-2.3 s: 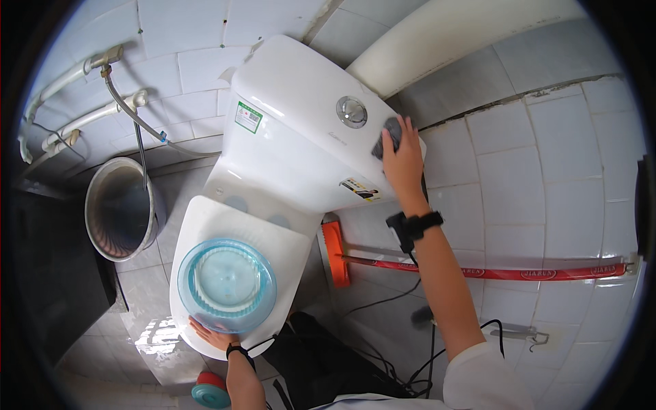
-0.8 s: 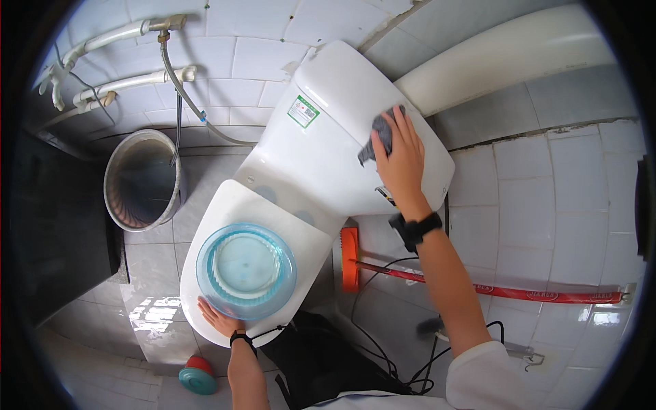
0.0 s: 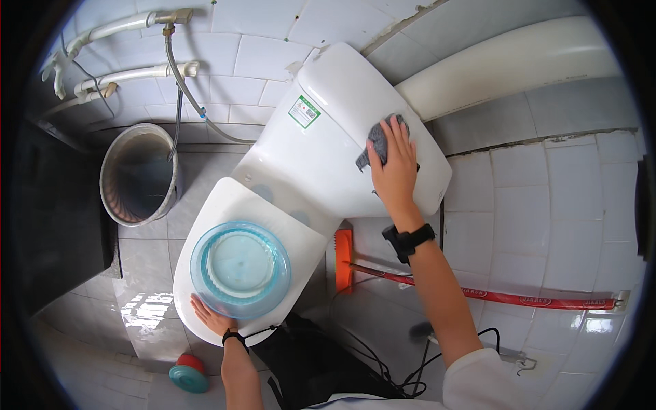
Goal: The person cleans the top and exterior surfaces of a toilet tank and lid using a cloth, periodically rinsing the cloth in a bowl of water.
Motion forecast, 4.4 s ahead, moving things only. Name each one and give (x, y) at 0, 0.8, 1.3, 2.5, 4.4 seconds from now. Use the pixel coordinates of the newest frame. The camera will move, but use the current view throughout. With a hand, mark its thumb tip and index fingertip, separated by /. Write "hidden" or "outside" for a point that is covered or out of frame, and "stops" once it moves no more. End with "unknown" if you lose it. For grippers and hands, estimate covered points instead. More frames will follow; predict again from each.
gray cleaning cloth: (382, 141) (335, 82) (346, 103) (314, 189) (301, 200)
right hand: (367, 139)/(382, 119) (320, 92)/(336, 61) (329, 106)/(346, 79) (317, 199)/(303, 187) (309, 206)/(290, 193)

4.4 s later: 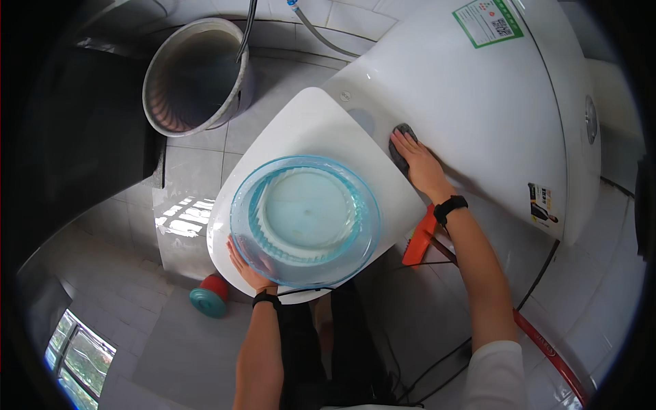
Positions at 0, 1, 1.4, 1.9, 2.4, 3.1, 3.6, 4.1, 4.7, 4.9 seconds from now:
gray cleaning cloth: (404, 147) (347, 214) (313, 214) (281, 246) (329, 193) (246, 247) (366, 149) (264, 262) (261, 149) (240, 212)
translucent blue plastic basin: (305, 219) (305, 219) (304, 218) (299, 230) (205, 272) (170, 335) (174, 322) (174, 319) (170, 318) (168, 321)
left hand: (263, 251)/(239, 237) (262, 246)/(241, 230) (269, 245)/(273, 233) (275, 264)/(268, 237) (214, 310)/(201, 288) (194, 366)/(186, 347) (195, 356)/(187, 335) (192, 355)/(184, 332) (190, 356)/(180, 333) (189, 358)/(179, 335)
right hand: (413, 157)/(393, 133) (328, 229)/(319, 201) (293, 231)/(293, 205) (282, 229)/(284, 231) (332, 201)/(341, 195) (256, 259)/(240, 251) (357, 167)/(356, 150) (277, 269)/(259, 261) (266, 168)/(253, 156) (247, 226)/(233, 216)

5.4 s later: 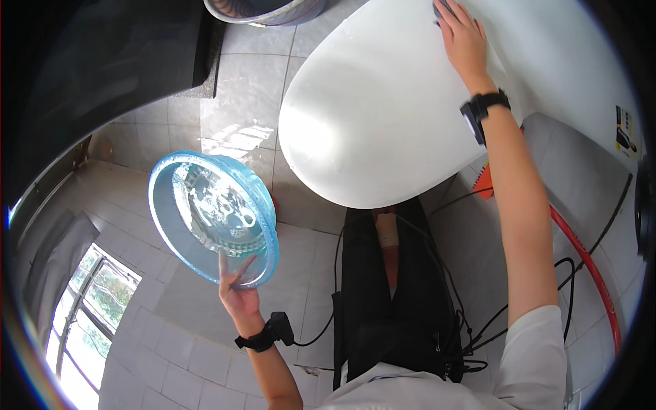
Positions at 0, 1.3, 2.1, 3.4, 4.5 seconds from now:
gray cleaning cloth: (445, 12) (497, 97) hidden (439, 102) (391, 82)
translucent blue plastic basin: (214, 217) (236, 202) outside hidden hidden
left hand: (232, 276)/(223, 249) (243, 266)/(231, 235) (557, 93)/outside unknown
right hand: (439, 24)/(433, 5) (480, 106)/(488, 90) (439, 124)/(439, 105) (432, 124)/(433, 104) (477, 103)/(488, 86)

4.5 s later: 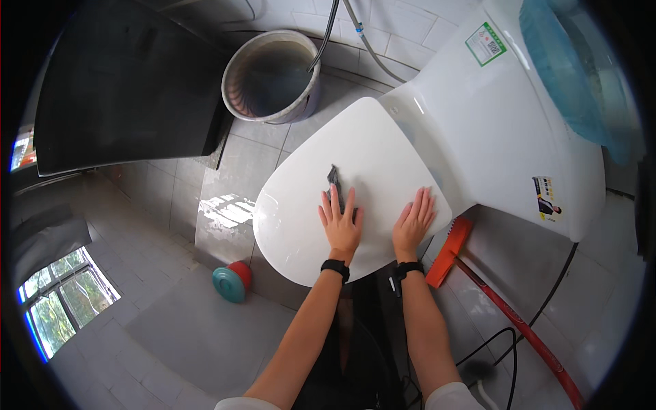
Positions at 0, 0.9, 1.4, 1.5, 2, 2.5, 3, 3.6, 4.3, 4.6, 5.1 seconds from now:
gray cleaning cloth: (336, 191) (310, 129) (357, 153) (314, 164) (272, 204) (341, 118) (263, 194) (304, 280) (373, 277) (368, 270) (394, 253)
left hand: (359, 211)/(351, 191) (323, 140)/(316, 124) (365, 179)/(361, 156) (331, 189)/(323, 169) (296, 215)/(281, 205) (353, 138)/(346, 121) (262, 192)/(265, 193) (286, 277)/(298, 277) (365, 273)/(372, 265) (362, 274)/(372, 271) (310, 228)/(299, 211)
right hand: (409, 205)/(421, 189) (410, 208)/(423, 192) (412, 208)/(424, 192) (414, 208)/(426, 192) (414, 207)/(427, 190) (415, 206)/(427, 190) (417, 204)/(429, 188) (419, 203)/(431, 187) (422, 266)/(416, 269) (386, 267)/(371, 269) (421, 239)/(422, 237)

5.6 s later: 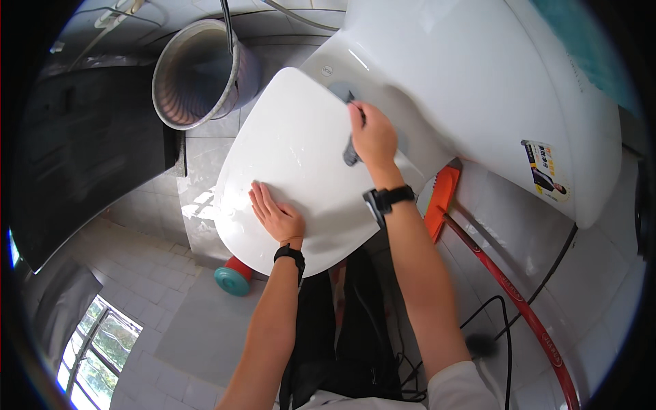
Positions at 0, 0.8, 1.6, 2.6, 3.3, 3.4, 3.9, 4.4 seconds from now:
gray cleaning cloth: (356, 131) (313, 115) (373, 155) (304, 153) (350, 179) (344, 178) hidden hidden
left hand: (276, 205)/(260, 183) (281, 207)/(264, 186) (285, 209)/(267, 187) (287, 203)/(269, 181) (283, 208)/(257, 199) (273, 219)/(246, 220) unknown
right hand: (352, 109)/(355, 108) (296, 87)/(312, 70) (371, 127)/(378, 121) (296, 168)/(291, 142) (354, 180)/(353, 157) (353, 180)/(350, 154) unknown

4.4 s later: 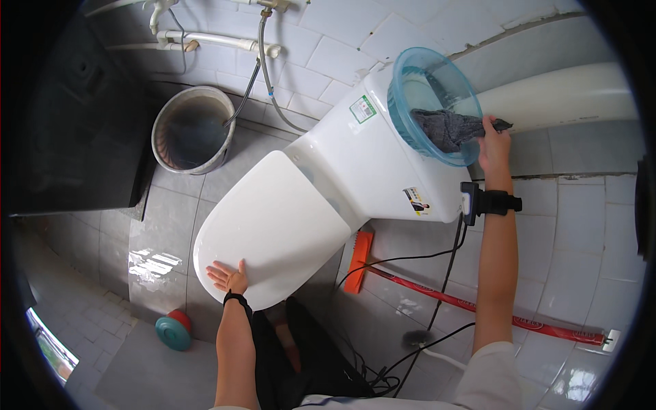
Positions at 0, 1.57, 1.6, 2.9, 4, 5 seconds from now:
gray cleaning cloth: (453, 128) (435, 129) (414, 139) (227, 239) (221, 215) (222, 263)
right hand: (483, 114)/(488, 113) (517, 128)/(512, 106) (493, 136)/(489, 113) (227, 250)/(215, 237) (221, 221)/(214, 212) (228, 273)/(216, 265)

